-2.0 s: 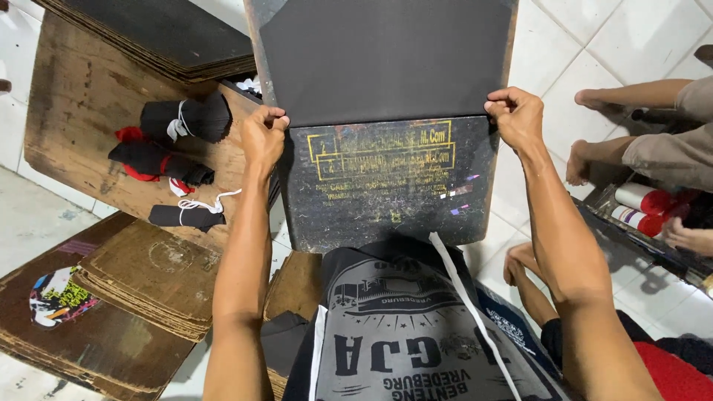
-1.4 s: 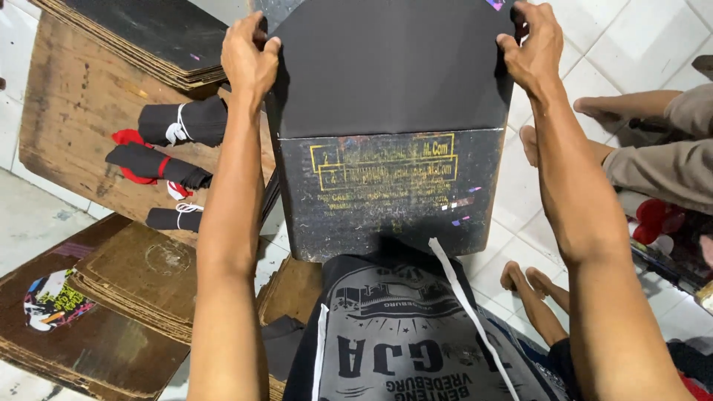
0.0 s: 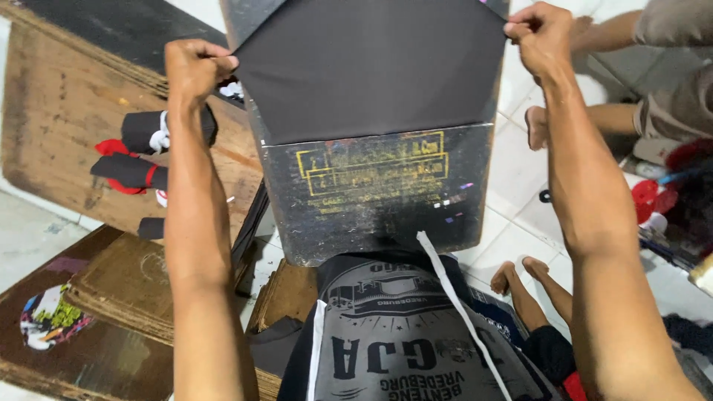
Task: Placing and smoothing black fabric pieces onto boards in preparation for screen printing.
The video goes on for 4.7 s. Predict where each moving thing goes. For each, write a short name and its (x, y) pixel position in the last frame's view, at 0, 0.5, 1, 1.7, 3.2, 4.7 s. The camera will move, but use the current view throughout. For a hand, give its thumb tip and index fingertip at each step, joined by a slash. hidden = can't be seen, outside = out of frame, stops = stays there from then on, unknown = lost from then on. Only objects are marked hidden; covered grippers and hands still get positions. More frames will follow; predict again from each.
left hand: (235, 55)/(232, 58) (228, 56)/(226, 56) (383, 140)/(386, 129) (392, 135)/(395, 132) (430, 87)/(411, 44) (329, 67)/(287, 33)
right hand: (508, 22)/(509, 22) (511, 22)/(509, 19) (485, 120)/(484, 115) (490, 124)/(488, 124) (349, 148)/(351, 108) (435, 69)/(472, 20)

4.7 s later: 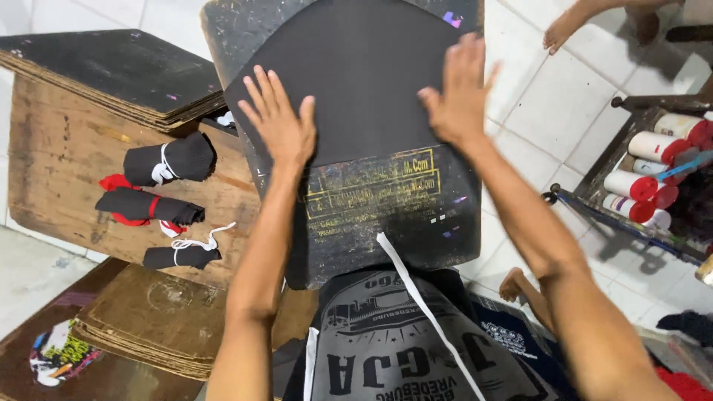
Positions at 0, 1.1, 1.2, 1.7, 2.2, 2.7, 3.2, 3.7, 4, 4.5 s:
black fabric piece: (287, 362) (287, 362) (287, 362) (287, 362) (287, 362) (285, 369) outside outside outside outside
left hand: (314, 96)/(272, 69) (339, 183)/(317, 168) (390, 279)/(384, 270) outside outside/(316, 398) (328, 373)/(319, 374) outside outside outside outside
right hand: (415, 92)/(446, 45) (434, 141)/(463, 106) (436, 165)/(462, 132) (363, 296)/(361, 279) (359, 381)/(343, 375) (365, 367)/(352, 361) outside/(321, 396) outside outside (425, 375)/(424, 376)

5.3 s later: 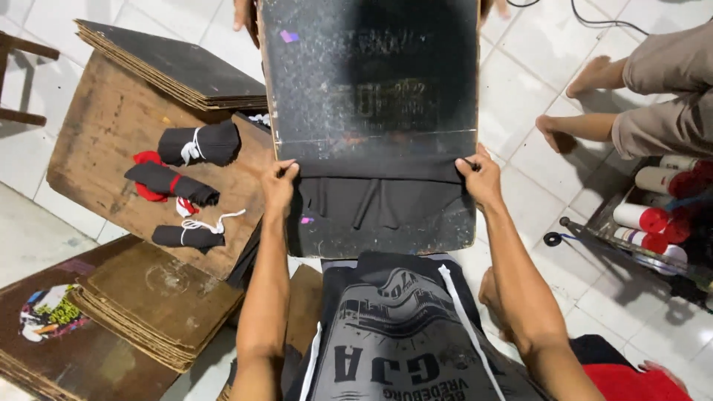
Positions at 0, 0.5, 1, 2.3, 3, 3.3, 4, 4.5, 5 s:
black fabric piece: (379, 192) (378, 183) (379, 18) (369, 76) (372, 88) stops
left hand: (295, 168)/(292, 162) (292, 161)/(289, 154) outside (282, 116)/(282, 113) (287, 136)/(285, 130) (288, 138)/(285, 132) (283, 68)/(270, 68) (277, 68)/(269, 71) (274, 67)/(265, 73)
right hand: (459, 164)/(464, 163) (467, 153)/(469, 151) outside (456, 104)/(460, 101) (459, 123)/(461, 117) (459, 123)/(461, 117) (458, 64)/(468, 61) (468, 57)/(476, 54) (472, 58)/(479, 57)

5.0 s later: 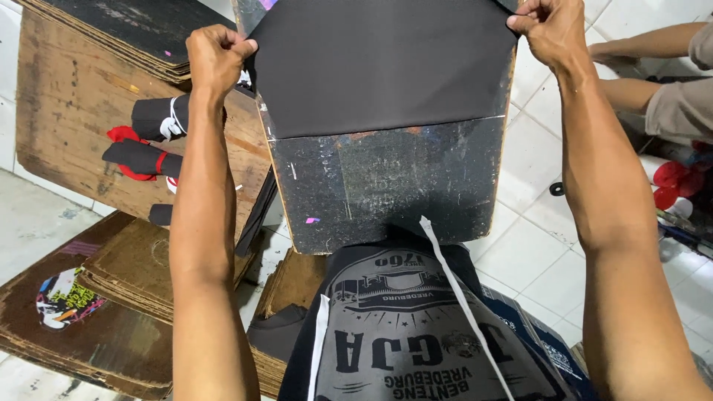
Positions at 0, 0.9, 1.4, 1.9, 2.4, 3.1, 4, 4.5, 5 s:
black fabric piece: (381, 58) (394, 52) (397, 53) (391, 53) (377, 61) (380, 66) (383, 59) (376, 61) (375, 63)
right hand: (509, 17)/(519, 18) (516, 16)/(520, 19) (518, 12)/(522, 11) (529, 15)/(528, 11) (316, 131)/(325, 88) (508, 23)/(512, 24) (527, 19)/(526, 16) (603, 35)/(616, 25) (413, 147)/(426, 110)

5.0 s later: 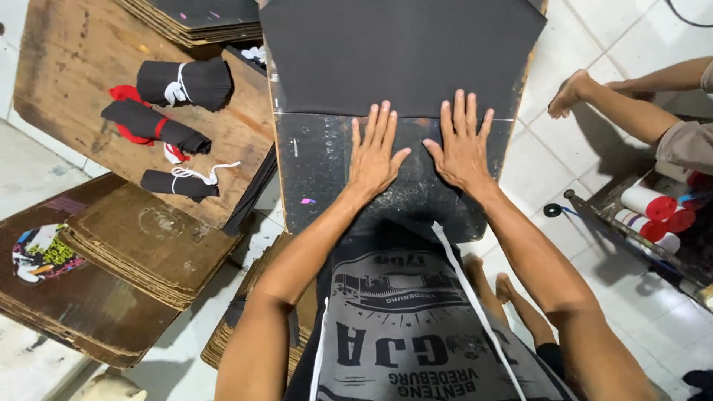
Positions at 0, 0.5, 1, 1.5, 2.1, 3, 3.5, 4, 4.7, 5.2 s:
black fabric piece: (399, 47) (393, 44) (399, 30) (401, 40) (403, 31) (379, 75) hidden hidden hidden hidden
black fabric piece: (239, 314) (239, 314) (239, 314) (239, 314) (239, 314) (239, 314) (259, 328) (264, 323) (257, 346) outside
left hand: (409, 147)/(395, 110) (321, 127)/(294, 98) (405, 92)/(383, 47) (396, 10)/outside (347, 54)/(297, 19) (290, 284)/(283, 290) (309, 331)/(297, 331) (311, 327)/(299, 326) (272, 340)/(274, 335) (247, 391)/(252, 395)
right hand: (424, 138)/(442, 102) (372, 126)/(391, 83) (474, 75)/(499, 30) outside (473, 40)/outside (414, 233)/(421, 210) (336, 310)/(319, 306) (342, 319)/(332, 314) (329, 314)/(323, 303) (265, 367)/(258, 354)

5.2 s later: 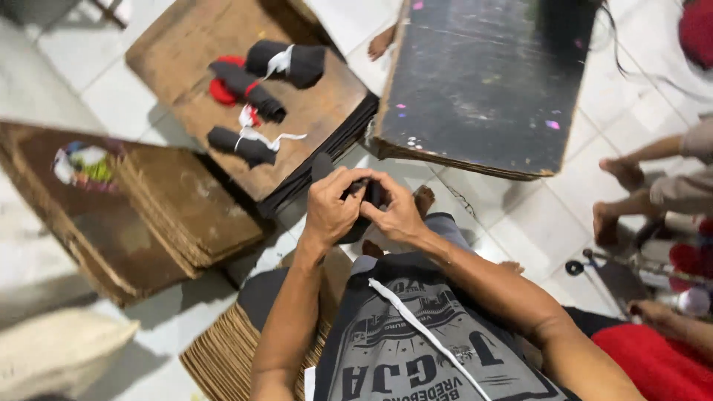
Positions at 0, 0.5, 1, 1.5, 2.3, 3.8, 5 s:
black fabric piece: (356, 206) (516, 85) (533, 26) outside outside outside outside
left hand: (361, 180)/(372, 173) (569, 20)/(585, 11) outside outside outside outside (423, 1)/outside
right hand: (358, 204)/(360, 176) (537, 75)/(534, 68) (578, 94)/(585, 96) outside (596, 2)/outside outside (585, 34)/(581, 29)

